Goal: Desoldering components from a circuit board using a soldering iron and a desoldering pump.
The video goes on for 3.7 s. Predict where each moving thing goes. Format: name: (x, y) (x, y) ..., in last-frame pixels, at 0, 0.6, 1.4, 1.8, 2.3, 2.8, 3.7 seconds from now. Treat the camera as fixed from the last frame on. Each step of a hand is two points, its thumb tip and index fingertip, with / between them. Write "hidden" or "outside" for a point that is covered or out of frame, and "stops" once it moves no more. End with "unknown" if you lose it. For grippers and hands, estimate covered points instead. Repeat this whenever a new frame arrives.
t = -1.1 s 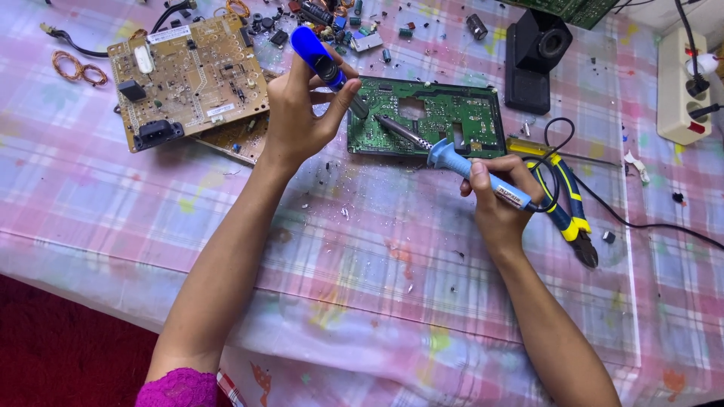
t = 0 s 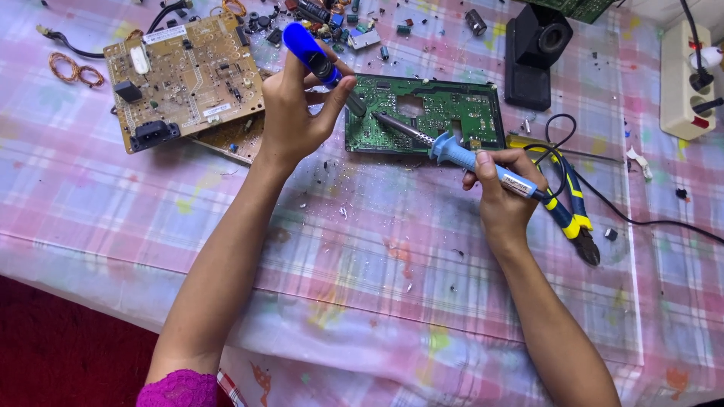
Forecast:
blue desoldering pump: (324, 68) (324, 70) (327, 74) (344, 73) (311, 29) (285, 63) (327, 87)
left hand: (353, 77)/(333, 53) (354, 78)/(336, 57) (357, 83)/(339, 61) (373, 87)/(357, 59) (346, 47)/(334, 34) (313, 60)/(301, 48) (326, 95)/(288, 67)
right hand: (480, 154)/(483, 162) (460, 170)/(468, 172) (473, 159)/(475, 169) (484, 156)/(487, 164) (490, 156)/(492, 163) (482, 155)/(483, 165) (496, 138)/(495, 149)

